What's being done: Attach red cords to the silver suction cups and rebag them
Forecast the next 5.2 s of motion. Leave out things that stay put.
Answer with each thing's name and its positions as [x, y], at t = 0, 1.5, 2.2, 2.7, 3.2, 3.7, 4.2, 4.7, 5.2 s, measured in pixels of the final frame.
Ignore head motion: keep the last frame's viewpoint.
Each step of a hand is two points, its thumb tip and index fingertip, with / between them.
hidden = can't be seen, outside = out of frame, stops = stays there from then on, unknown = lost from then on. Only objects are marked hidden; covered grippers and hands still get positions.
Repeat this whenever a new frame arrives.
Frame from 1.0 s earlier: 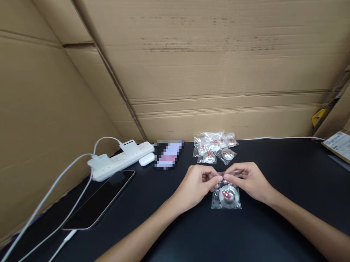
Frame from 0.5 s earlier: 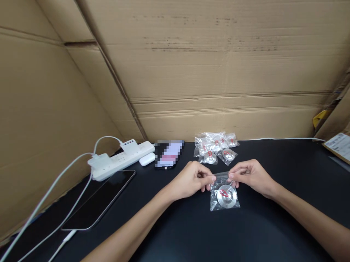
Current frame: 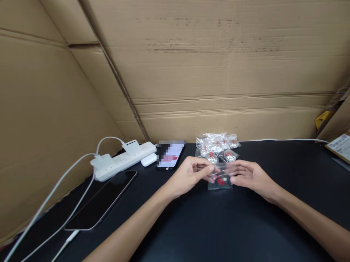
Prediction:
clear bag containing silver suction cups: [220, 178] [258, 144] stops
clear plastic zip bag: [230, 156] [228, 156] [217, 167] [217, 167] [216, 166] [219, 168] [213, 164] [199, 165] [186, 167]
silver suction cup: hidden hidden hidden hidden hidden hidden [233, 158] [231, 164] [227, 178]
silver suction cup: hidden hidden hidden hidden hidden hidden [233, 158] [231, 164] [228, 179]
left hand: [218, 168]/[220, 173] [217, 166]/[216, 170] [222, 168]/[223, 171] [221, 166]/[223, 169] [221, 173]/[221, 165] [221, 176]/[222, 171] [204, 163]/[205, 166] [200, 162]/[198, 156] [229, 188]/[230, 168]
right hand: [231, 180]/[227, 168] [230, 156]/[233, 152] [226, 162]/[230, 166] [231, 157]/[227, 152] [230, 158]/[225, 161] [225, 171]/[222, 169] [236, 154]/[237, 156] [229, 156]/[232, 161] [218, 171]/[225, 172]

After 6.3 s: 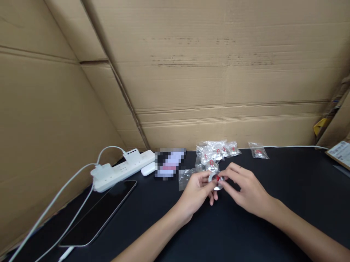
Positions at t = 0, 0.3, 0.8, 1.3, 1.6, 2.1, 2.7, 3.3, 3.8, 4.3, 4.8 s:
silver suction cup: [217, 183] [238, 170] [240, 177] [237, 176] [237, 176] [225, 182] [220, 185] [219, 183] [230, 179] stops
red cord loop: hidden hidden [229, 181] [234, 194] stops
red cord loop: hidden hidden hidden [236, 176] [236, 176] [233, 176] [229, 177] [237, 177] [240, 173] [243, 170] [240, 160]
left hand: [224, 178]/[223, 183] [225, 180]/[225, 188] [213, 180]/[216, 180] [212, 183]/[212, 182] [212, 184]/[215, 184] [225, 182]/[229, 182] [226, 180]/[226, 186] [226, 180]/[223, 182] [214, 182]/[214, 177] [211, 178]/[210, 180] [219, 177]/[217, 178]
right hand: [224, 179]/[218, 178] [225, 183]/[222, 186] [233, 182]/[234, 184] [241, 175]/[237, 177] [240, 176]/[239, 179] [230, 185]/[229, 187] [231, 176]/[235, 178] [223, 177]/[226, 182] [236, 173]/[236, 178] [244, 172]/[240, 172] [239, 162]/[240, 163]

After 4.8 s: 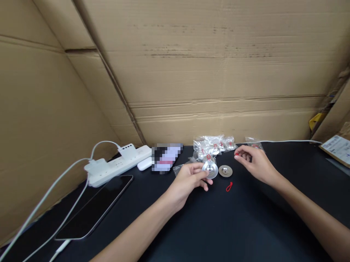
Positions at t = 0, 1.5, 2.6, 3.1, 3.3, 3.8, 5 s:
silver suction cup: [210, 170] [220, 172] [218, 172] [206, 173] [207, 178] [208, 178] hidden
silver suction cup: [225, 171] [225, 171] [225, 171] [225, 171] [225, 171] [223, 172] [215, 169]
red cord loop: [229, 186] [229, 186] [229, 186] [228, 189] [229, 188] [221, 174] [220, 166]
red cord loop: [237, 154] [221, 171] [218, 172] hidden hidden hidden hidden
left hand: [215, 171]/[213, 172] [221, 174]/[227, 169] [215, 165]/[217, 166] [209, 170]/[209, 175] [211, 173]/[213, 179] [211, 175]/[215, 172] [218, 170]/[220, 171]
right hand: [236, 156]/[237, 157] [225, 171]/[223, 177] [219, 181]/[215, 164] [230, 184]/[227, 187] [232, 186]/[231, 189] [226, 173]/[224, 177] [223, 168]/[219, 167]

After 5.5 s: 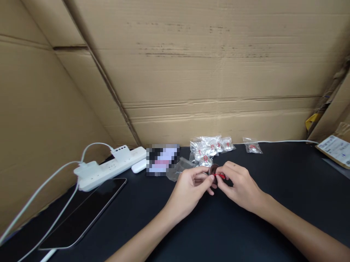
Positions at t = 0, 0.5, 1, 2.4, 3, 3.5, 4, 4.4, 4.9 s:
silver suction cup: hidden hidden hidden [204, 180] [203, 169] [209, 171] [208, 170] [211, 176] [212, 178]
silver suction cup: [213, 173] [213, 176] [214, 176] [221, 163] [223, 160] [213, 165] [209, 170] [212, 177] [213, 178]
red cord loop: [221, 175] [222, 177] [220, 175] [222, 162] [225, 159] [215, 162] [215, 168] hidden hidden
red cord loop: hidden hidden hidden [205, 179] [205, 170] [204, 172] [203, 174] [204, 175] [205, 177]
left hand: [218, 177]/[221, 173] [217, 177]/[220, 175] [218, 174]/[214, 177] [206, 177]/[204, 178] [208, 167]/[210, 170] [208, 164]/[216, 169] [208, 165]/[214, 160] [213, 175]/[215, 164] [217, 183]/[219, 169]
right hand: [220, 176]/[218, 181] [219, 176]/[215, 179] [218, 176]/[214, 178] [226, 156]/[222, 163] [228, 155]/[223, 162] [215, 178]/[209, 165] [215, 176]/[214, 157] [215, 174]/[217, 178] [217, 177]/[220, 179]

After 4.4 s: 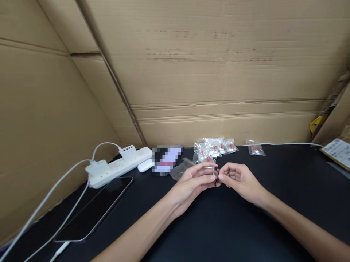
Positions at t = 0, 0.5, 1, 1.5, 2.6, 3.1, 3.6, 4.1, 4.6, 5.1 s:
clear plastic zip bag: [181, 169] [181, 169] [181, 169] [181, 169] [192, 169] [203, 175] [209, 177] [212, 186] [216, 196] [214, 177]
silver suction cup: [215, 177] [216, 178] [212, 179] [217, 181] [218, 173] [212, 180] [225, 161] [219, 175] [214, 188] [212, 181]
silver suction cup: [217, 177] [218, 178] [214, 179] [218, 181] [218, 173] [212, 180] [225, 161] [219, 175] [214, 188] [212, 181]
red cord loop: [208, 175] [209, 177] [208, 178] [214, 181] hidden hidden hidden hidden hidden hidden
left hand: [217, 176]/[218, 165] [221, 184]/[222, 170] [217, 184]/[221, 169] [219, 187]/[224, 173] [193, 171]/[186, 169] [206, 168]/[206, 170] [210, 171]/[211, 175] [218, 181]/[222, 171] [228, 194]/[223, 183] [215, 170]/[207, 171]
right hand: [218, 175]/[220, 178] [221, 178]/[223, 180] [217, 176]/[222, 181] [215, 174]/[220, 180] [221, 172]/[224, 175] [217, 183]/[220, 182] [230, 162]/[234, 162] [223, 176]/[225, 176] [219, 194]/[220, 194] [224, 173]/[227, 160]

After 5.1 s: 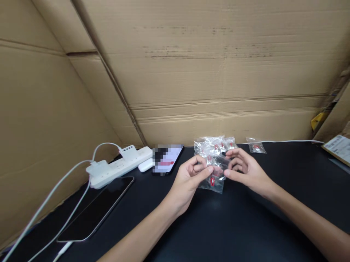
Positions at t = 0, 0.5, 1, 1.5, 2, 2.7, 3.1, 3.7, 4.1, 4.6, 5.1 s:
clear plastic zip bag: [214, 175] [217, 180] [220, 178] [221, 180] [221, 183] [222, 187] [219, 186] [230, 155] [268, 144] stops
silver suction cup: [212, 179] [218, 184] [221, 181] [222, 182] [220, 187] [223, 190] [219, 189] [232, 156] [268, 146] stops
silver suction cup: [212, 179] [218, 184] [221, 181] [222, 182] [220, 187] [223, 190] [219, 189] [232, 156] [268, 146] stops
left hand: [215, 168]/[207, 169] [215, 167]/[214, 165] [210, 168]/[214, 172] [217, 174]/[217, 165] [219, 177]/[219, 184] [213, 176]/[206, 189] [215, 177]/[214, 186] [212, 164]/[214, 159] [216, 168]/[216, 172] [217, 169]/[217, 174] [201, 163]/[198, 159]
right hand: [224, 170]/[227, 158] [226, 167]/[225, 161] [230, 165]/[225, 167] [224, 169]/[226, 172] [220, 180]/[222, 181] [225, 176]/[228, 182] [225, 175]/[226, 181] [234, 160]/[233, 159] [269, 143]/[273, 150] [267, 143]/[273, 143] [245, 152]/[244, 150]

